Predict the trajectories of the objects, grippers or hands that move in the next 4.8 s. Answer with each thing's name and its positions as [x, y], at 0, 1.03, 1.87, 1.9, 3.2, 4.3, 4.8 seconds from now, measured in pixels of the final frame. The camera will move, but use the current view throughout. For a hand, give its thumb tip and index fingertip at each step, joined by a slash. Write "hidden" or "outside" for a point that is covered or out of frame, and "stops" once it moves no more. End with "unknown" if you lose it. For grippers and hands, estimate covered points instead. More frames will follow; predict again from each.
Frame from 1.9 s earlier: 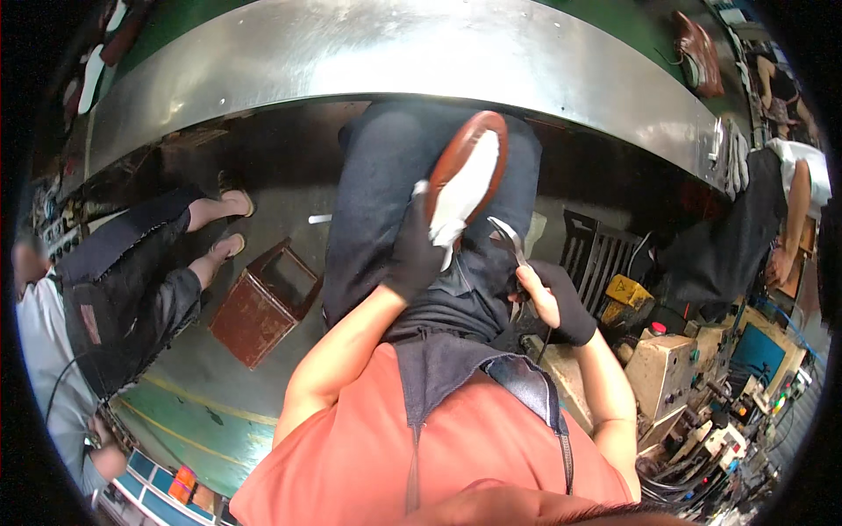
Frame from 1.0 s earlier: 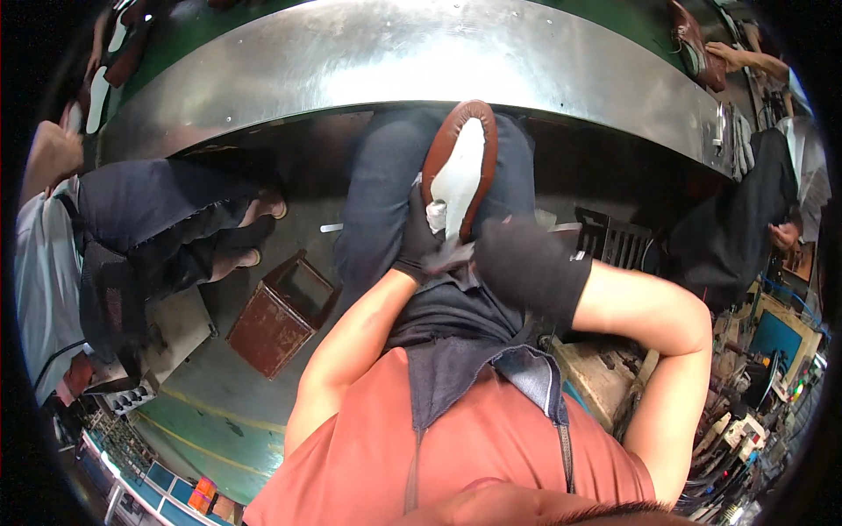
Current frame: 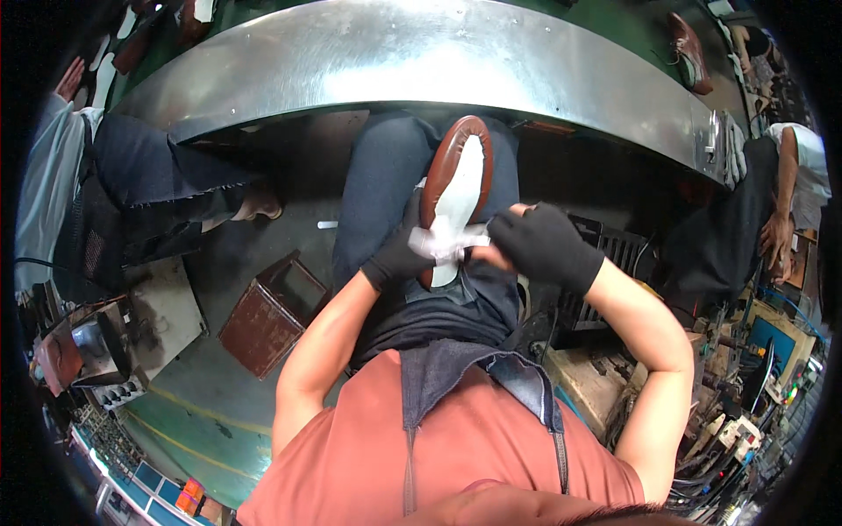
metal lasting pliers: [460, 239] [467, 235] [477, 235] [478, 233] [483, 213] [489, 215] [524, 211]
brown leather shoe: [455, 195] [444, 187] [439, 186] [432, 185] outside outside outside
brown leather shoe: hidden hidden hidden hidden outside outside [404, 111]
left hand: [457, 252]/[447, 194] [440, 244]/[416, 209] [433, 231]/[420, 202] [434, 233]/[421, 204] outside [576, 2]/outside [297, 116]/[306, 87]
right hand: [482, 254]/[508, 238] [489, 246]/[503, 251] [498, 239]/[517, 244] [500, 237]/[518, 238] [490, 232]/[478, 254] [497, 240]/[486, 234] [531, 226]/[502, 234]

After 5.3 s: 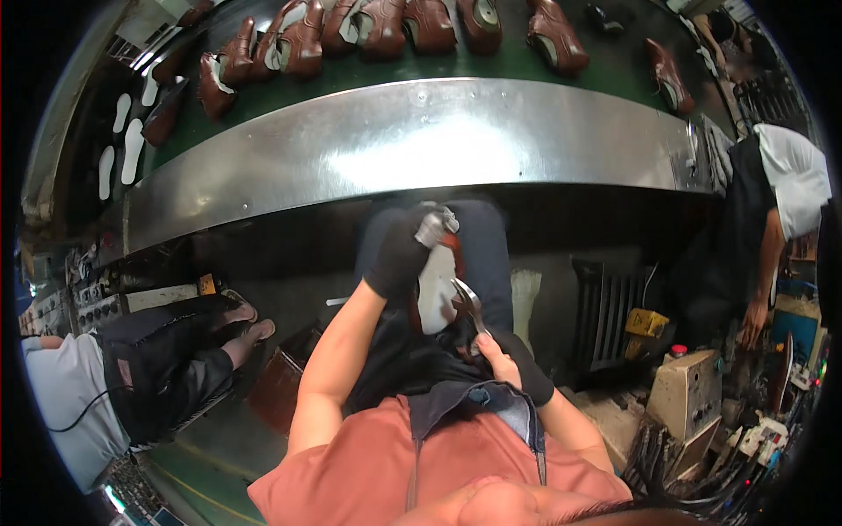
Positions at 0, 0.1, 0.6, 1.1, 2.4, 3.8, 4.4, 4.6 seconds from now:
metal lasting pliers: [470, 305] [459, 295] [445, 272] hidden [472, 275] [466, 314] [494, 309] [454, 323]
brown leather shoe: [437, 279] [441, 279] [433, 279] [435, 350] [449, 260] [453, 282] [452, 277] [466, 275]
left hand: [448, 227]/[452, 229] [431, 220]/[457, 225] [426, 225]/[449, 235] [423, 352]/[447, 325] [460, 299]/[427, 262] [452, 343]/[434, 302] [431, 305]/[420, 282] [456, 331]/[425, 287]
right hand: [481, 336]/[465, 349] [466, 320]/[445, 330] [442, 304]/[437, 308] [479, 395]/[476, 383] [488, 284]/[504, 275] [478, 332]/[492, 328] [506, 330]/[513, 342] [468, 331]/[491, 330]

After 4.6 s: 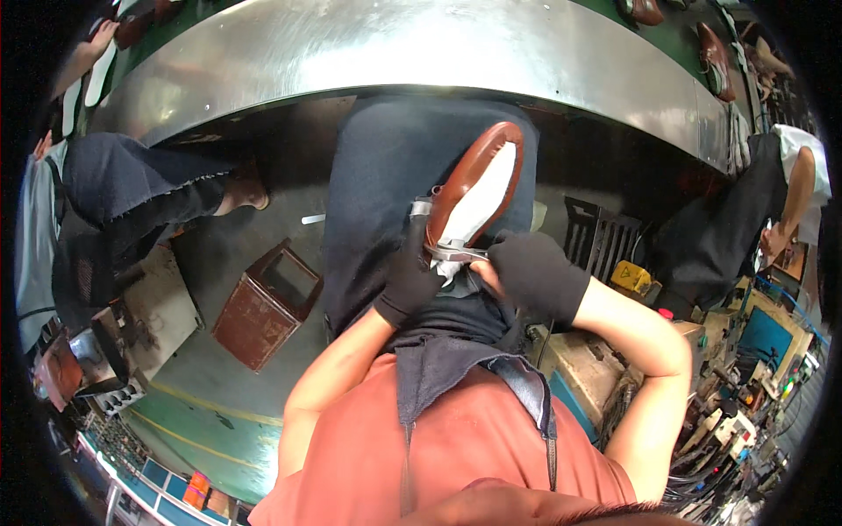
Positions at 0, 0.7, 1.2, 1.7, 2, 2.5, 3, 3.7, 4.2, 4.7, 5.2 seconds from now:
metal lasting pliers: [458, 254] [432, 279] [485, 251] [430, 303] [475, 220] [488, 221] [516, 241] [495, 230] [502, 229] [509, 228] [515, 227]
brown leather shoe: [474, 197] [440, 174] [460, 190] [459, 186] [455, 195] [461, 201] [303, 93] outside stops
brown leather shoe: outside outside outside outside outside outside outside outside outside outside [366, 140]
left hand: [458, 262]/[423, 206] [429, 207]/[406, 172] [440, 204]/[437, 181] [467, 242]/[445, 183] [465, 232]/[458, 189] [470, 229]/[456, 180] [280, 80]/[320, 65] outside outside outside [264, 163]/[258, 108]
right hand: [476, 266]/[500, 266] [454, 294]/[469, 287] [507, 272]/[527, 273] [452, 299]/[475, 272] [494, 237]/[513, 231] [503, 243]/[510, 244] [519, 254]/[502, 280] [506, 248]/[485, 256] [508, 242]/[484, 244] [503, 244]/[482, 241] [521, 241]/[493, 256]

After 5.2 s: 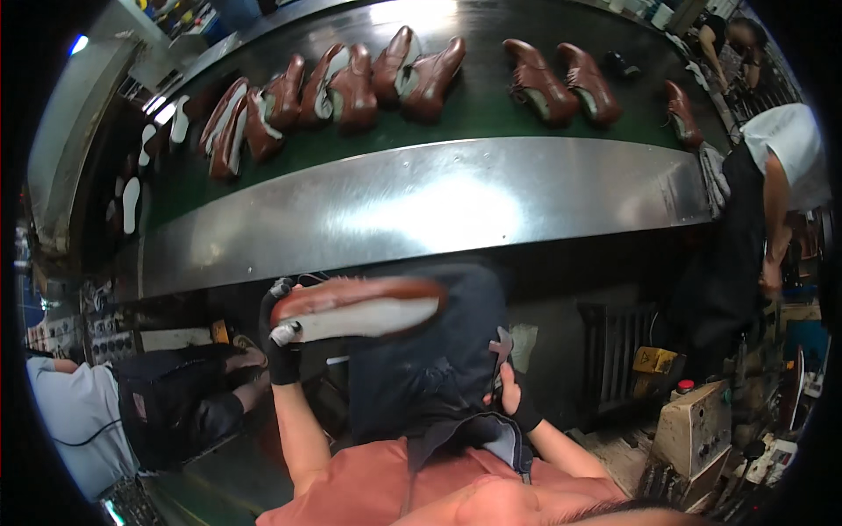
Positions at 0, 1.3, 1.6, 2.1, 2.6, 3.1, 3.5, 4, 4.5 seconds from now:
metal lasting pliers: [501, 352] [443, 345] [451, 339] [452, 352] [453, 367] [447, 381] [445, 337] [459, 350] [473, 344]
brown leather shoe: [358, 309] [408, 331] [413, 330] [407, 389] [397, 337] [404, 342] [429, 334] [446, 330] [440, 327]
left hand: [293, 325]/[287, 286] [380, 270]/[431, 299] [392, 277]/[437, 300] [397, 378]/[423, 353] [378, 310]/[421, 296] [400, 323]/[433, 317] [407, 326]/[419, 322] [457, 365]/[422, 331] [446, 331]/[421, 307]
right hand: [506, 363]/[487, 379] [438, 362]/[428, 362] [442, 364]/[440, 373] [470, 441]/[471, 427] [455, 391]/[461, 395] [436, 400]/[427, 385] [445, 357]/[436, 375] [471, 362]/[493, 358] [488, 358]/[513, 348]

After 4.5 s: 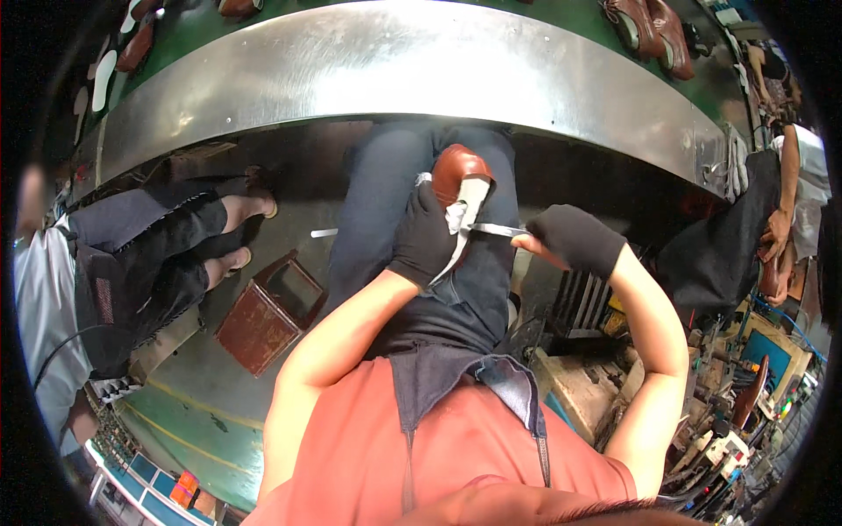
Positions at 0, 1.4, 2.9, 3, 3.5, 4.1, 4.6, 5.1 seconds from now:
metal lasting pliers: [495, 230] [493, 264] [425, 291] [415, 313] [400, 325] [497, 256] [501, 239] [484, 237]
brown leather shoe: [458, 204] [465, 226] [432, 195] [434, 197] [445, 208] [524, 130] outside outside
left hand: [457, 211]/[431, 180] [448, 262]/[425, 221] [426, 249]/[415, 223] [428, 247]/[421, 222] [437, 236]/[422, 199] [533, 146]/[519, 109] [600, 56]/[605, 46] [585, 5]/outside
right hand: [514, 249]/[537, 243] [508, 289]/[509, 297] [458, 299]/[468, 290] [442, 316]/[452, 304] [440, 316]/[460, 297] [502, 264]/[483, 280] [510, 256]/[496, 275] [499, 257]/[489, 275]

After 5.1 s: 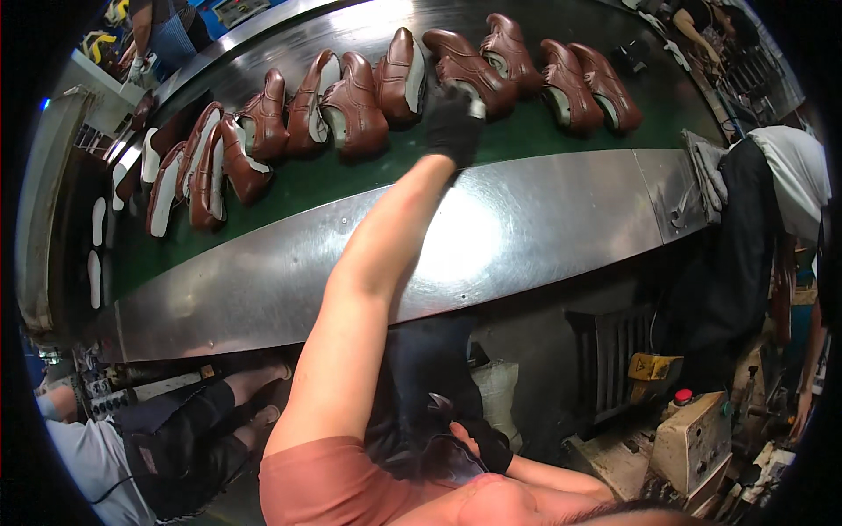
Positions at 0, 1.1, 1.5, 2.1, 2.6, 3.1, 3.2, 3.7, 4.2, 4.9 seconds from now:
metal lasting pliers: [441, 408] [463, 399] [428, 430] [384, 415] [403, 461] [418, 405] [416, 412] [415, 410] [429, 436] [454, 445]
brown leather shoe: [470, 74] [445, 190] stops
brown leather shoe: [400, 76] [322, 414] [380, 411] [364, 426] [394, 415] [410, 395] [413, 388] [406, 387] [417, 385] [362, 423]
left hand: [479, 112]/[451, 78] [295, 415]/[274, 383] [383, 386]/[388, 370] [329, 413]/[375, 406] [372, 420]/[385, 398] [414, 422]/[377, 386] [417, 423]/[377, 388] [395, 394]/[372, 368] [398, 425]/[401, 412] [357, 425]/[328, 385]
right hand: [454, 425]/[454, 436] [472, 413]/[457, 436] [437, 457]/[430, 465] [385, 441]/[381, 429] [411, 481]/[418, 473] [427, 423]/[449, 422] [426, 423]/[453, 418] [426, 429]/[454, 417] [440, 451]/[454, 451] [466, 468]/[476, 467]

